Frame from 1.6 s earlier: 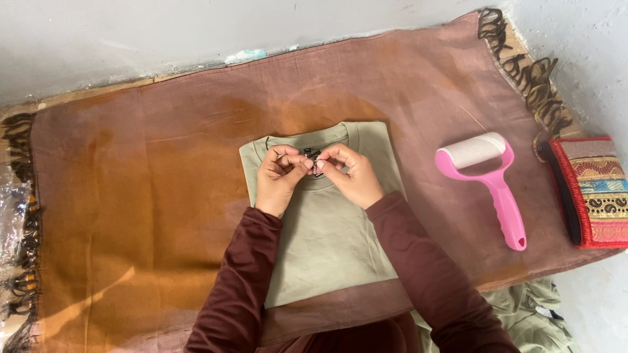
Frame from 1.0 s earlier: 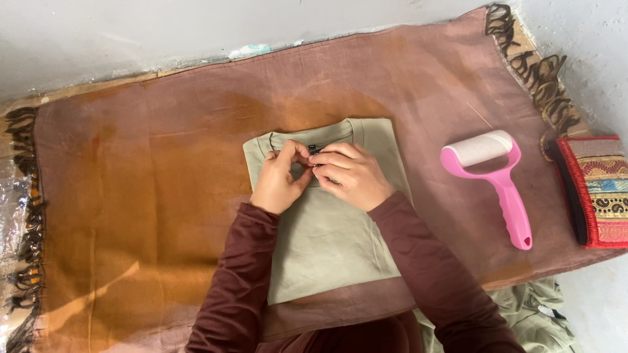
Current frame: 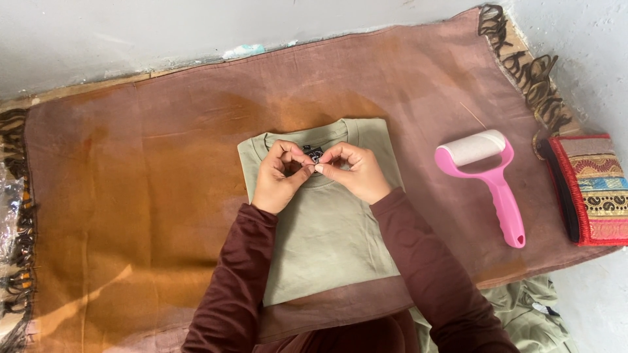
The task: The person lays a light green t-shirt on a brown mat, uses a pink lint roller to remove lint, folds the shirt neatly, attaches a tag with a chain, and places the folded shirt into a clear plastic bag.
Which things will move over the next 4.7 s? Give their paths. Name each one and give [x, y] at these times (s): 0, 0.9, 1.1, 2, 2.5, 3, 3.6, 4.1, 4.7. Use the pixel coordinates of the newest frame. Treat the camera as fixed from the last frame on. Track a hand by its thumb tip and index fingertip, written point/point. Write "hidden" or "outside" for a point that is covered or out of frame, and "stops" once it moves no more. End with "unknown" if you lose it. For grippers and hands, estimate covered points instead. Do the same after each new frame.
left hand: [314, 168]/[303, 154] [313, 169]/[310, 161] [313, 167]/[311, 160] [318, 167]/[313, 160] [317, 166]/[314, 160] [313, 162]/[315, 159] [308, 161]/[310, 160] [306, 159]/[308, 160] [303, 161]/[304, 161]
right hand: [318, 169]/[321, 160] [320, 165]/[318, 160] [320, 165]/[319, 162] [319, 161]/[318, 157] [320, 161]/[318, 154] [319, 160]/[317, 152] [317, 161]/[320, 145] [317, 161]/[314, 159] [319, 164]/[314, 160]

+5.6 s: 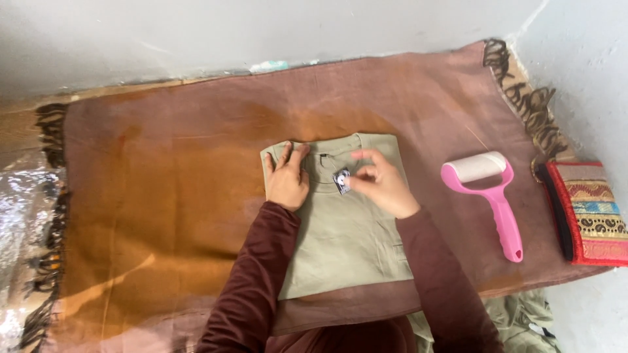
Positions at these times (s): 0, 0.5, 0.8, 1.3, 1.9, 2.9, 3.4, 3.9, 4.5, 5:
clear plastic bag: hidden outside outside outside outside [264, 219] [261, 227] [241, 237] [190, 248] [212, 246]
left hand: [303, 174]/[308, 150] [339, 264]/[329, 220] [306, 291]/[294, 234] [12, 304]/[17, 317] outside [248, 300]/[240, 261] [210, 327]/[199, 314] [251, 329]/[249, 329] [247, 312]/[243, 289] [286, 249]/[293, 226]
right hand: [348, 183]/[353, 157] [354, 259]/[364, 222] [356, 267]/[364, 227] [356, 262]/[364, 226] [357, 260]/[365, 224] [354, 255]/[360, 228] [356, 245]/[359, 224] [238, 321]/[255, 310] [315, 260]/[302, 251] [314, 249]/[308, 234]

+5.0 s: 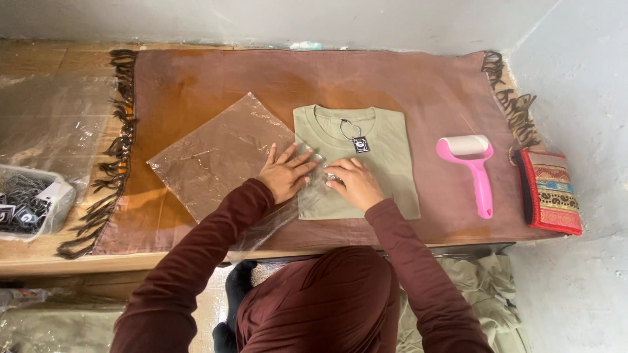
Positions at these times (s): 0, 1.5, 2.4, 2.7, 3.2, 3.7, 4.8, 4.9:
clear plastic bag: [250, 169] [249, 165] [253, 164] [253, 167] [251, 156] [251, 143] [214, 147] [222, 147]
left hand: [309, 178]/[316, 163] [312, 165]/[317, 141] [291, 151]/[290, 145] [262, 190]/[267, 169] [260, 178]/[263, 156] [270, 184]/[269, 145] [226, 224]/[227, 171] [226, 224]/[231, 172]
right hand: [329, 184]/[326, 173] [316, 183]/[318, 181] [313, 208]/[312, 194] [280, 219]/[283, 210] [297, 220]/[297, 217] [305, 216]/[300, 195] [388, 124]/[403, 114] [387, 122]/[406, 111]

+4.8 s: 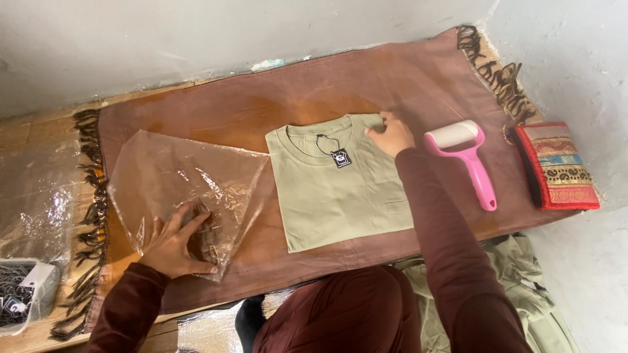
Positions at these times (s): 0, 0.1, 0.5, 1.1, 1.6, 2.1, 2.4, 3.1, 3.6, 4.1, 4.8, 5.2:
light green folded t-shirt: [339, 182] [339, 182] [339, 182] [339, 182] [339, 182] [339, 182] [339, 182] [339, 182] [339, 182] [341, 179] [388, 139] [370, 186]
clear plastic bag: [188, 196] [196, 194] [210, 198] [203, 204] [209, 193] [230, 198] [215, 201] [176, 215] stops
pink lint roller: [468, 155] [468, 155] [468, 155] [468, 155] [468, 155] [468, 156] [443, 130] [191, 177] stops
left hand: [217, 272]/[208, 216] [217, 272]/[213, 216] [202, 279]/[212, 219] [212, 272]/[219, 225] [162, 163]/[126, 161] [227, 228]/[216, 198] [217, 241]/[207, 206] [176, 243]/[171, 214] [275, 146]/[268, 124] [288, 137]/[284, 124] [304, 182]/[310, 168] [324, 211]/[303, 195]
right hand: [367, 130]/[382, 115] [366, 127]/[385, 111] [358, 131]/[375, 113] [275, 241]/[269, 224] [280, 250]/[276, 234] [451, 165]/[480, 148] [441, 156]/[460, 141] [223, 180]/[224, 154] [370, 126]/[384, 109] [360, 128]/[372, 110] [476, 157]/[476, 141] [438, 189]/[448, 173]

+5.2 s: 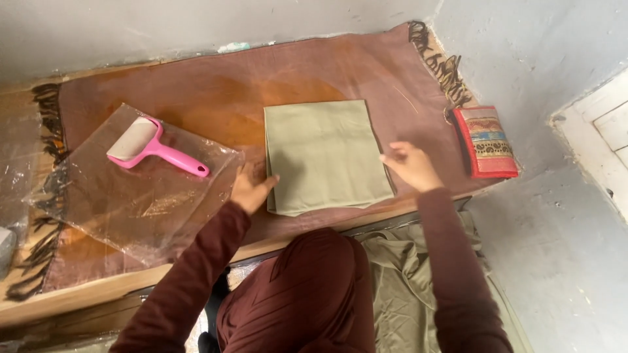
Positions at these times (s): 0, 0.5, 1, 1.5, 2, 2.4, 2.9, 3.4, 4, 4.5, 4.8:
light green folded t-shirt: [324, 157] [323, 158] [332, 151] [308, 171] [321, 176] [364, 190] [425, 204] [488, 261] [267, 171] [251, 221] [245, 240]
black hang tag with loop: hidden hidden hidden hidden hidden hidden [389, 274] [360, 268] [315, 258] [281, 256] [291, 266]
pink lint roller: [155, 149] [155, 149] [155, 149] [155, 149] [157, 149] [172, 141] [327, 120] [415, 123] stops
left hand: [281, 179]/[264, 167] [281, 169]/[275, 171] [312, 162]/[294, 139] [334, 187]/[308, 156] [196, 165]/[192, 144] [185, 158]/[191, 143] [335, 142]/[346, 134] [405, 153]/[441, 130] [210, 231]/[189, 220] [191, 226]/[186, 226] [173, 217]/[170, 217]
right hand: [381, 157]/[391, 145] [357, 154]/[379, 147] [344, 138]/[351, 125] [313, 221]/[310, 166] [348, 185]/[338, 161] [389, 213]/[388, 186] [455, 240]/[453, 209] [521, 308]/[520, 278] [318, 189]/[309, 158] [298, 219]/[274, 206] [295, 232]/[270, 219]

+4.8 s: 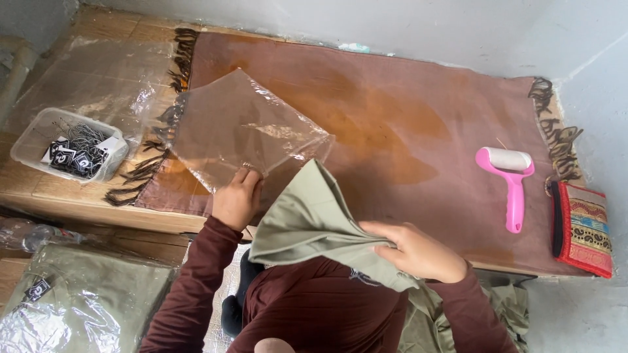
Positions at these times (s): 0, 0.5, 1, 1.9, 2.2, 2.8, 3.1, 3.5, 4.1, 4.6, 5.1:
light green folded t-shirt: [329, 233] [356, 249] [387, 260] [387, 181] [366, 159] [357, 163] [353, 161] [351, 159] [321, 136] [307, 126] [297, 118]
black hang tag with loop: [361, 276] [372, 313] [405, 331] hidden hidden [370, 247] [370, 245] [368, 244] [361, 207] [358, 190] [346, 185]
clear plastic bag: [245, 139] [302, 128] [354, 163] [379, 147] [356, 137] [341, 143] [340, 138] [337, 139] [319, 134] [309, 132] [299, 123]
left hand: [261, 184]/[258, 183] [289, 193]/[288, 192] [335, 209]/[337, 207] [415, 227]/[410, 231] [409, 218]/[412, 200] [317, 163]/[300, 162] [310, 164]/[300, 165] [315, 170]/[296, 168] [332, 197]/[290, 160] [322, 206]/[304, 175] [329, 209]/[317, 179]
right hand: [380, 245]/[357, 223] [397, 260]/[378, 237] [429, 274]/[413, 249] [400, 217]/[405, 180] [376, 175]/[377, 152] [399, 176]/[388, 147] [398, 164]/[386, 146] [344, 197]/[341, 169] [324, 175]/[315, 141] [309, 164]/[298, 139] [297, 150]/[294, 124]

